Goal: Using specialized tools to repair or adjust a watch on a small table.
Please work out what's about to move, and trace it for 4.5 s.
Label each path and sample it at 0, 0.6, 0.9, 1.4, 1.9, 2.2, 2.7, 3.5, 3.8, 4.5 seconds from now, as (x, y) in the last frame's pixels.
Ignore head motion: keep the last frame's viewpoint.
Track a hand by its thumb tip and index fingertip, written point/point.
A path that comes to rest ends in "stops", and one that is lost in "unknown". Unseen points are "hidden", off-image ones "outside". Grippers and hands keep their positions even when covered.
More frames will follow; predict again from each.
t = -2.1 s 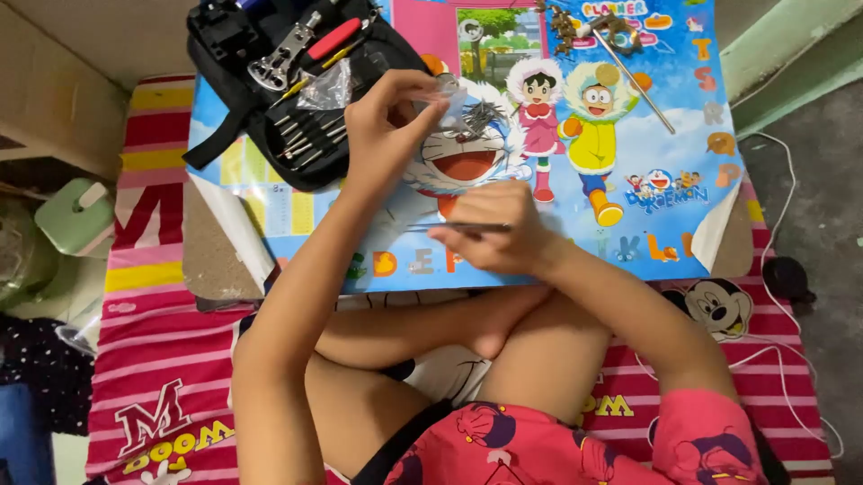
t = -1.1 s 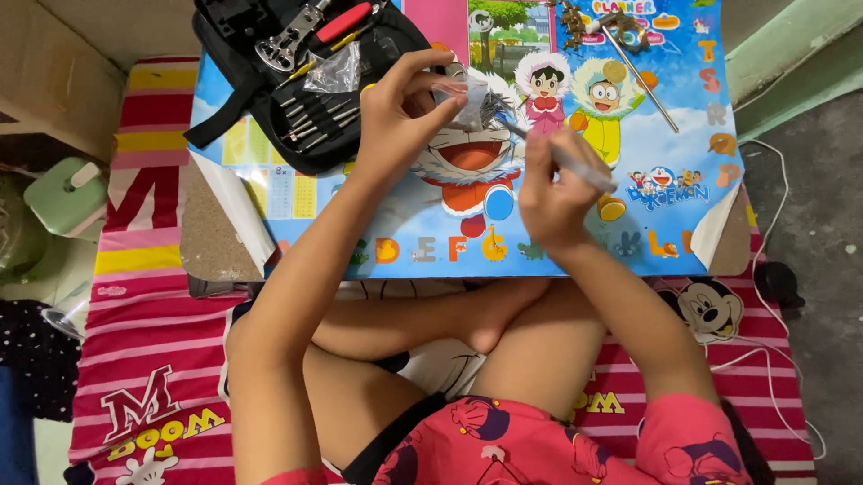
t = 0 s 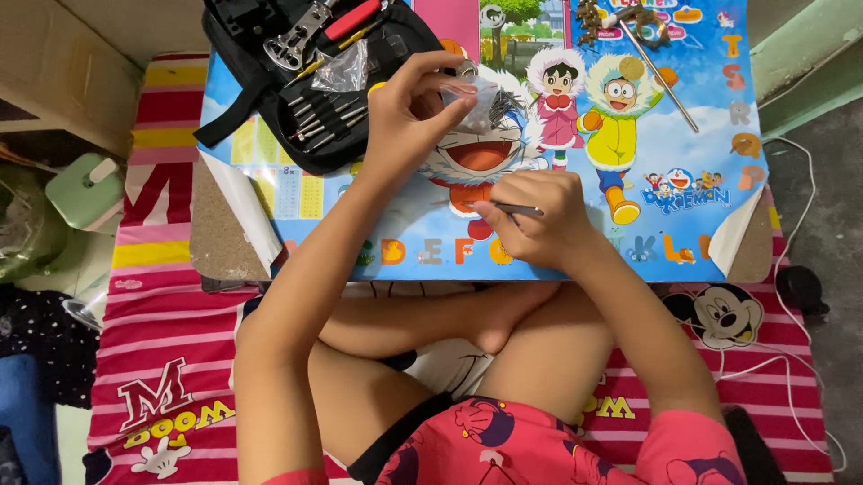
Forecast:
metal tweezers: (510, 207) (590, 143) (587, 90) (578, 110) (556, 120) (577, 109) (546, 96) (562, 88) (561, 87) (602, 60)
left hand: (472, 95)/(461, 69) (477, 106)/(473, 74) (480, 113)/(474, 78) (476, 114)/(475, 75) (477, 117)/(478, 77) (475, 112)/(474, 79) (478, 101)/(468, 75) (478, 99)/(467, 77) (479, 100)/(468, 78) (483, 106)/(477, 84)
right hand: (478, 200)/(511, 215) (564, 129)/(568, 168) (548, 69)/(550, 111) (566, 91)/(558, 133) (539, 100)/(536, 134) (560, 85)/(557, 124) (516, 90)/(548, 114) (533, 97)/(545, 107) (533, 97)/(541, 102) (571, 55)/(566, 89)

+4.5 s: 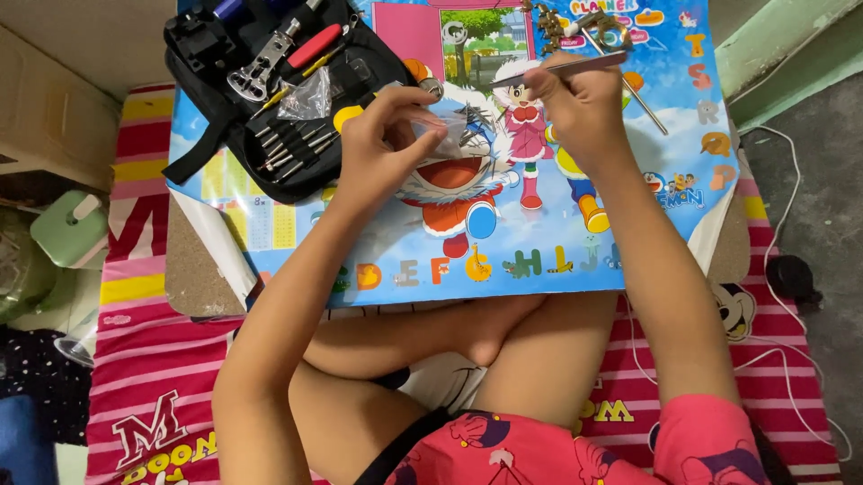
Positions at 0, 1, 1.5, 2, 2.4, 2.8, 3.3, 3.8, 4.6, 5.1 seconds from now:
metal tweezers: (557, 71) (550, 89) (527, 100) (535, 92) (545, 82) (538, 100) (536, 101) (519, 108) (538, 95) (552, 130)
left hand: (442, 126)/(433, 105) (442, 134)/(439, 109) (445, 135)/(440, 111) (445, 137)/(442, 112) (449, 139)/(445, 115) (448, 142)/(445, 116) (448, 142)/(445, 118) (446, 141)/(443, 120) (445, 139)/(442, 119) (443, 148)/(445, 118)
right hand: (526, 69)/(526, 101) (520, 85)/(545, 121) (500, 105)/(527, 124) (510, 99)/(526, 116) (521, 82)/(528, 105) (509, 109)/(518, 112) (510, 101)/(554, 139) (506, 94)/(529, 136) (518, 86)/(537, 126) (535, 108)/(528, 156)

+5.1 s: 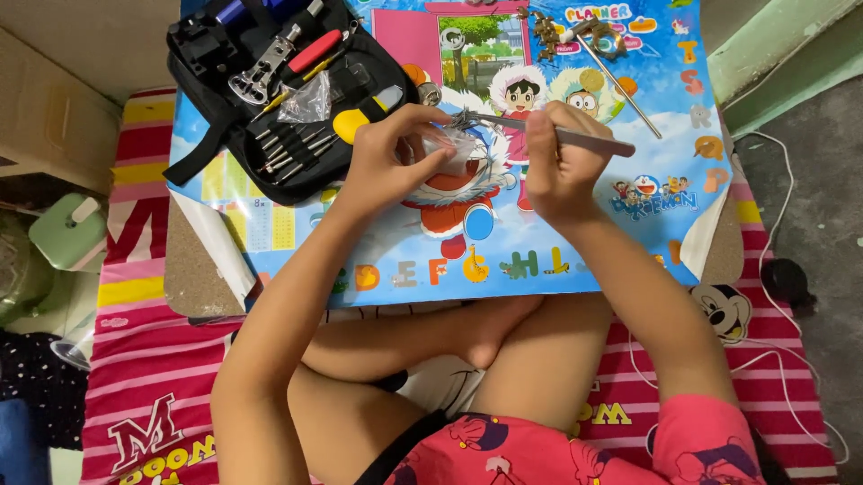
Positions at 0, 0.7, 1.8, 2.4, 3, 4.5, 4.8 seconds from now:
metal tweezers: (552, 133) (579, 119) (534, 102) (549, 129) (539, 142) (422, 152) (421, 154)
small clear plastic zip bag: (444, 148) (447, 148) (450, 152) (452, 153) (427, 131) (383, 98) (384, 99)
left hand: (444, 151)/(447, 121) (452, 147)/(450, 124) (453, 150)/(450, 126) (450, 154)/(452, 123) (439, 126)/(428, 103) (383, 87)/(372, 71) (388, 88)/(372, 67)
right hand: (535, 112)/(529, 160) (564, 94)/(575, 148) (514, 99)/(541, 143) (520, 112)/(531, 154) (517, 125)/(544, 166) (401, 144)/(427, 167) (400, 147)/(421, 169)

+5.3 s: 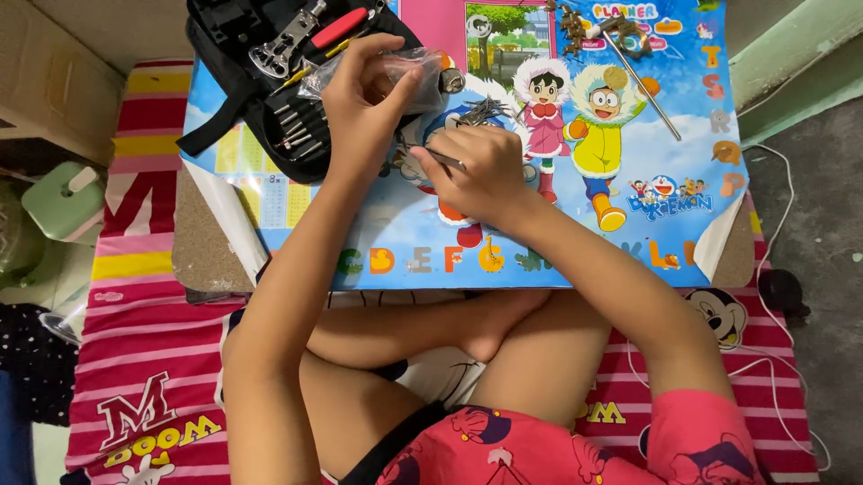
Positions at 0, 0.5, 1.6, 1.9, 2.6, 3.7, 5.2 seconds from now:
metal tweezers: (434, 155) (441, 147) (556, 122) (541, 126) (538, 123) (558, 96) (577, 81)
small clear plastic zip bag: (411, 81) (411, 81) (449, 112) (454, 117) (454, 118) (454, 114) (447, 110)
left hand: (415, 69)/(403, 49) (413, 71)/(403, 52) (458, 108)/(443, 69) (465, 114)/(449, 72) (465, 114)/(451, 73) (462, 110)/(448, 74) (455, 101)/(442, 67)
right hand: (414, 145)/(447, 166) (417, 141)/(439, 158) (537, 117)/(534, 139) (519, 121)/(532, 144) (513, 120)/(539, 147) (541, 90)/(562, 124) (555, 78)/(570, 126)

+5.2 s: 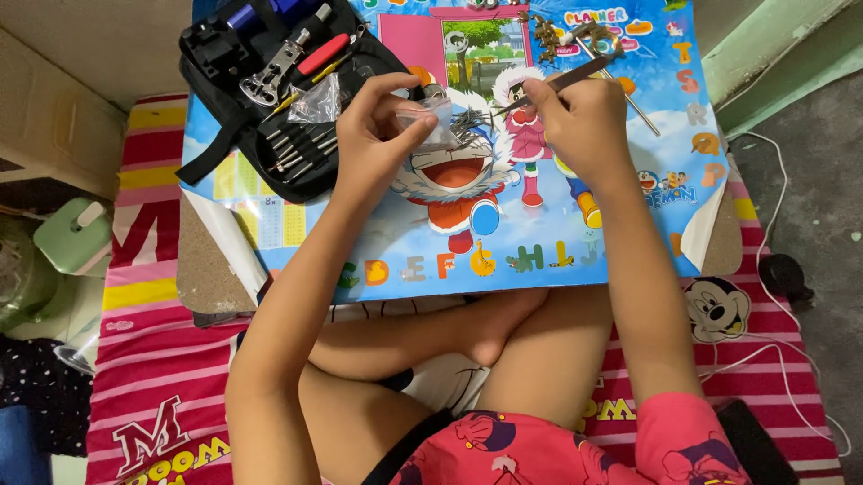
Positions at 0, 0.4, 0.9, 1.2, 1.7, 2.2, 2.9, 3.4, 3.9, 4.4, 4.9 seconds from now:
metal tweezers: (550, 86) (568, 86) (541, 102) (558, 92) (547, 92) (545, 88) (566, 86) (533, 117) (525, 128) (533, 105) (520, 108)
small clear plastic zip bag: (425, 124) (445, 146) (449, 149) (448, 147) (449, 146) (448, 144) (445, 149) stops
left hand: (431, 115)/(416, 83) (452, 142)/(445, 112) stops
right hand: (529, 85)/(548, 130) (558, 74)/(551, 129) (531, 89)/(536, 141) (547, 80)/(545, 130) (526, 83)/(558, 135) (528, 82)/(552, 129) (540, 77)/(527, 113) (511, 113)/(505, 136) (492, 122)/(500, 140) (510, 96)/(530, 123) (499, 109)/(522, 132)

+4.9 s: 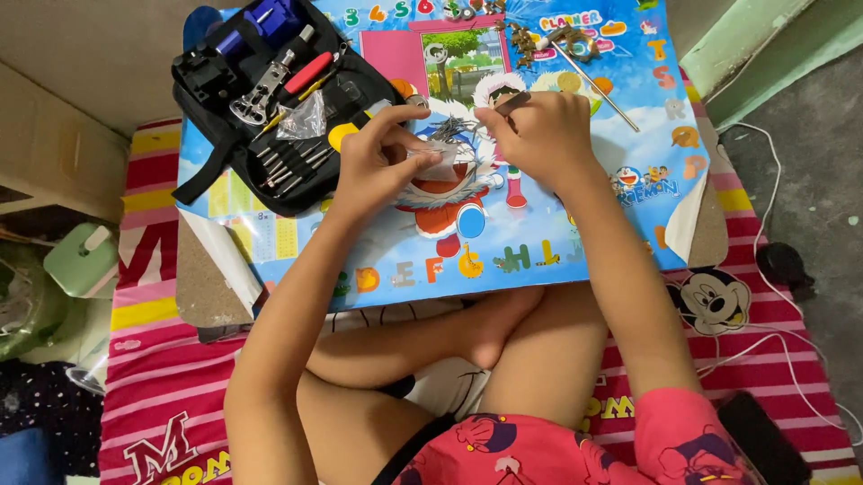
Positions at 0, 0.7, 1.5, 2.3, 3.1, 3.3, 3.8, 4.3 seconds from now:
metal tweezers: (502, 112) (531, 94) (511, 115) (507, 107) (533, 93) (522, 109) (523, 112) (496, 111)
right hand: (482, 113)/(506, 135) (512, 87)/(501, 123) (490, 111)/(487, 143) (486, 111)/(506, 126) (515, 86)/(508, 118) (501, 107)/(491, 135) (496, 101)/(499, 139) (476, 114)/(514, 142)

